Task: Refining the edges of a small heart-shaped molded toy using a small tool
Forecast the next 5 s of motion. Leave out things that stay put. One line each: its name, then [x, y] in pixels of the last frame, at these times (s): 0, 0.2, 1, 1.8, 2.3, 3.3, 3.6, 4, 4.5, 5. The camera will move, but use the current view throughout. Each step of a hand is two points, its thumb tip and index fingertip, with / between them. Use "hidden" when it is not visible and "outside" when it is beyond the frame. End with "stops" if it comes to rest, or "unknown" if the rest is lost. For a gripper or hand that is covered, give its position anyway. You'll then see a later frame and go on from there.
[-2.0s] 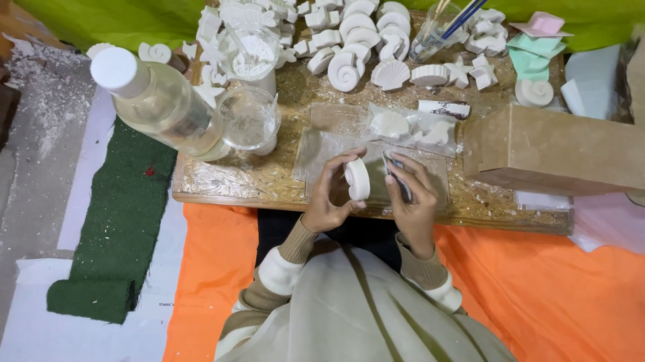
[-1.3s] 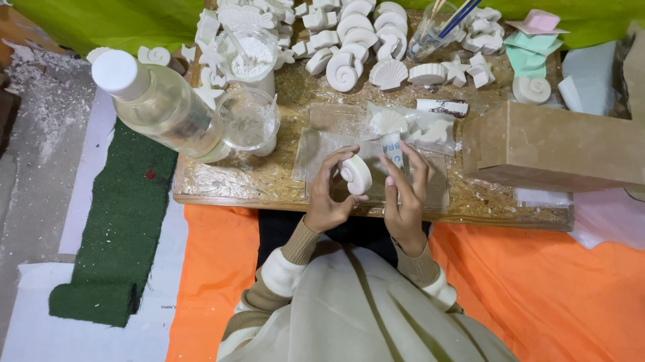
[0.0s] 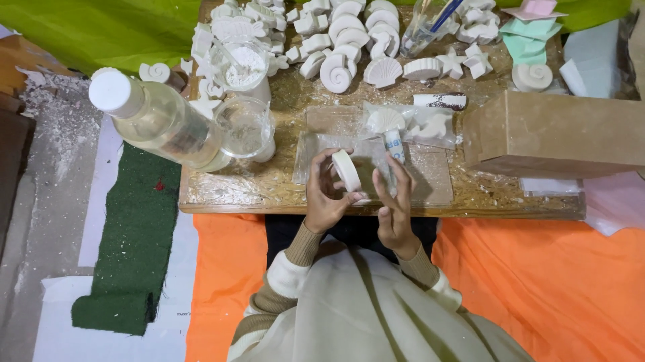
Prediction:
white spiral shell plaster piece: [346, 171] [346, 171] [351, 177] [347, 184] [346, 188] stops
folded piece of sandpaper: [395, 147] [396, 148] [398, 157] [371, 183] [364, 186] [366, 189] [364, 189] [367, 185] [365, 187] [356, 199]
left hand: [365, 193]/[338, 149] [363, 192]/[338, 149] [367, 191]/[345, 157] [338, 199]/[347, 157] [333, 199]/[355, 158] [332, 197]/[361, 161] stops
right hand: [380, 209]/[367, 173] [383, 207]/[372, 168] [377, 166]/[391, 150] [370, 191]/[367, 174] [369, 195]/[361, 181] [370, 193]/[359, 178] [370, 195]/[359, 182] [371, 190]/[360, 176] [369, 192]/[360, 181] [357, 205]/[350, 196]

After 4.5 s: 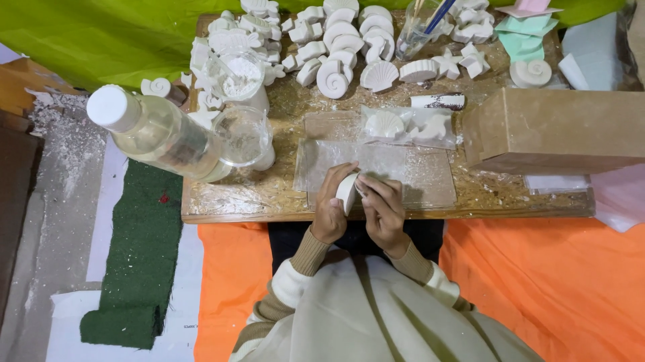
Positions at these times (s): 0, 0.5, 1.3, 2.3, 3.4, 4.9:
white spiral shell plaster piece: [347, 192] [345, 191] [345, 192] [344, 193] [358, 181] [359, 178]
folded piece of sandpaper: [360, 188] [351, 201] [349, 204] [351, 201] [394, 158] [392, 159]
left hand: [328, 198]/[357, 162] [327, 198]/[355, 161] [327, 199]/[351, 162] [327, 204]/[347, 161] [376, 200]/[353, 159] [374, 191]/[353, 158]
right hand: [364, 193]/[354, 182] [352, 206]/[345, 198] [351, 211]/[343, 201] [354, 206]/[346, 196] [390, 166]/[389, 160] [397, 169]/[390, 164]

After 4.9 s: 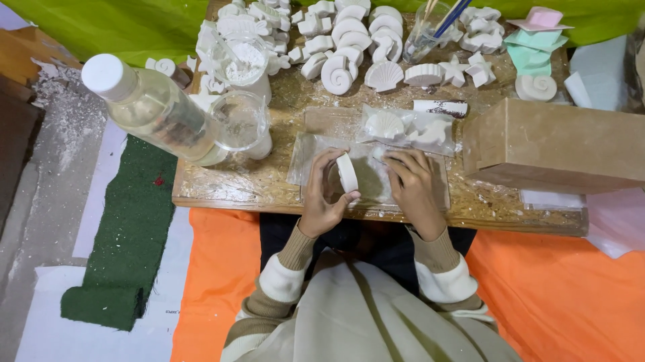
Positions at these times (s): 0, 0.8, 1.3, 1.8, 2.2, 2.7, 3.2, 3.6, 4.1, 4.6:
folded piece of sandpaper: [383, 157] [357, 182] [356, 188] [356, 190] [359, 194] [360, 193] [362, 192] [362, 190] [363, 188] [364, 185]
left hand: [361, 187]/[342, 152] [351, 196]/[342, 152] [352, 194]/[344, 156] [354, 195]/[345, 158] [357, 197]/[349, 161] stops
right hand: [388, 167]/[381, 162] [353, 192]/[352, 183] [355, 195]/[353, 181] [356, 196]/[352, 187] [359, 193]/[355, 187] [362, 195]/[356, 193] [364, 195]/[356, 198] [364, 194]/[356, 195] [364, 192]/[356, 190] [366, 189]/[356, 188]

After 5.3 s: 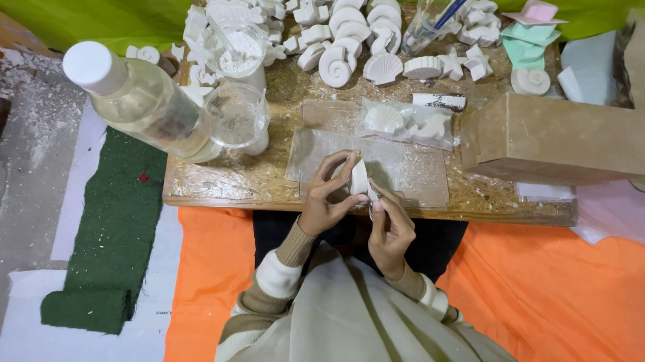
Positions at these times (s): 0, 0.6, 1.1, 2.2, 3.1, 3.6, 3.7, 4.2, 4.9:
folded piece of sandpaper: [372, 196] [371, 198] [370, 200] [372, 192] [373, 190] [371, 180] [371, 184] stops
right hand: [376, 197]/[365, 198] [375, 200]/[365, 199] [373, 201]/[364, 200] [376, 195]/[365, 197] [377, 192]/[366, 197] [378, 183]/[365, 182] [377, 189]/[367, 189] stops

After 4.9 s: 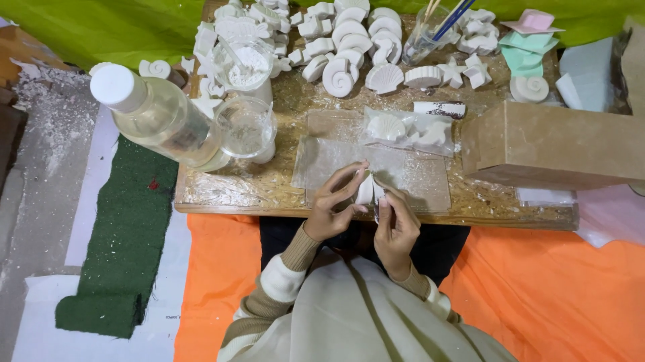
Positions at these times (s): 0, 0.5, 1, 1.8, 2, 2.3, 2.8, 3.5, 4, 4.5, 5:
folded piece of sandpaper: [378, 194] [379, 194] [381, 186] [381, 189] [380, 189] [380, 195] [380, 195] [395, 176] [399, 170] stops
left hand: [374, 206]/[367, 171] [372, 206]/[367, 172] [375, 206]/[371, 174] [377, 208]/[372, 176] [376, 209]/[370, 177] [375, 208]/[370, 180] [374, 209]/[369, 182] [370, 200]/[346, 154] [373, 204]/[352, 160] [372, 204]/[343, 154] [374, 203]/[347, 156]
right hand: [383, 198]/[375, 196] [384, 195]/[374, 194] [387, 186]/[375, 185] [384, 191]/[376, 190] [384, 191]/[374, 190] [386, 198]/[376, 198] [384, 197]/[372, 194] [395, 182]/[399, 163] [367, 179]/[372, 182] [384, 182]/[382, 176] [402, 169]/[396, 182]

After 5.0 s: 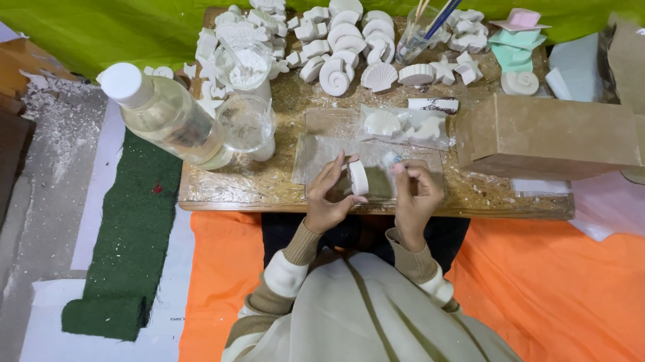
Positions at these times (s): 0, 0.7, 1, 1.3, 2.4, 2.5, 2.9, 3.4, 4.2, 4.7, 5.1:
folded piece of sandpaper: [394, 163] [405, 161] [395, 188] [412, 179] [412, 180] [396, 182] [372, 186] [372, 182] [368, 192] stops
left hand: [371, 197]/[343, 151] [369, 187]/[343, 145] [363, 192]/[358, 151] [332, 172]/[346, 143] [361, 175]/[356, 153] [356, 172]/[350, 153] [362, 184]/[357, 150] [349, 182]/[358, 149] [359, 192]/[352, 149] stops
right hand: [396, 163]/[392, 176] [402, 170]/[399, 166] [395, 193]/[398, 201] [412, 188]/[416, 191] [404, 190]/[407, 196] [391, 191]/[391, 194] [373, 190]/[373, 191] [372, 187]/[375, 185] [371, 197]/[371, 188] [372, 196]/[371, 186] [372, 192]/[372, 182]

